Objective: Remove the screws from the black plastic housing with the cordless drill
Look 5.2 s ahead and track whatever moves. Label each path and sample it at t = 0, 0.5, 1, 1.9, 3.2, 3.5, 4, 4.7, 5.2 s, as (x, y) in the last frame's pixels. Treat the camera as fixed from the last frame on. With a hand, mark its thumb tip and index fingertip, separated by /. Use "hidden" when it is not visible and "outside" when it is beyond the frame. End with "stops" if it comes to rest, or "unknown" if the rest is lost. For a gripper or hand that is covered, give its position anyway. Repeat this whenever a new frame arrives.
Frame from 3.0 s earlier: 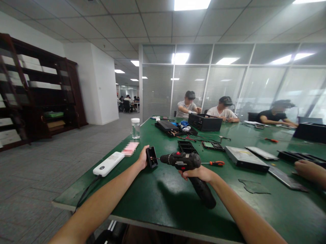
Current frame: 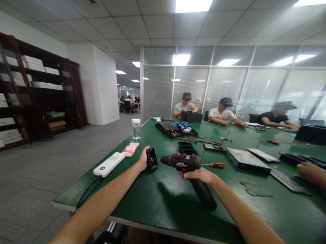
right hand: (187, 177)/(182, 175) (191, 171)/(183, 173) (187, 172)/(182, 172) stops

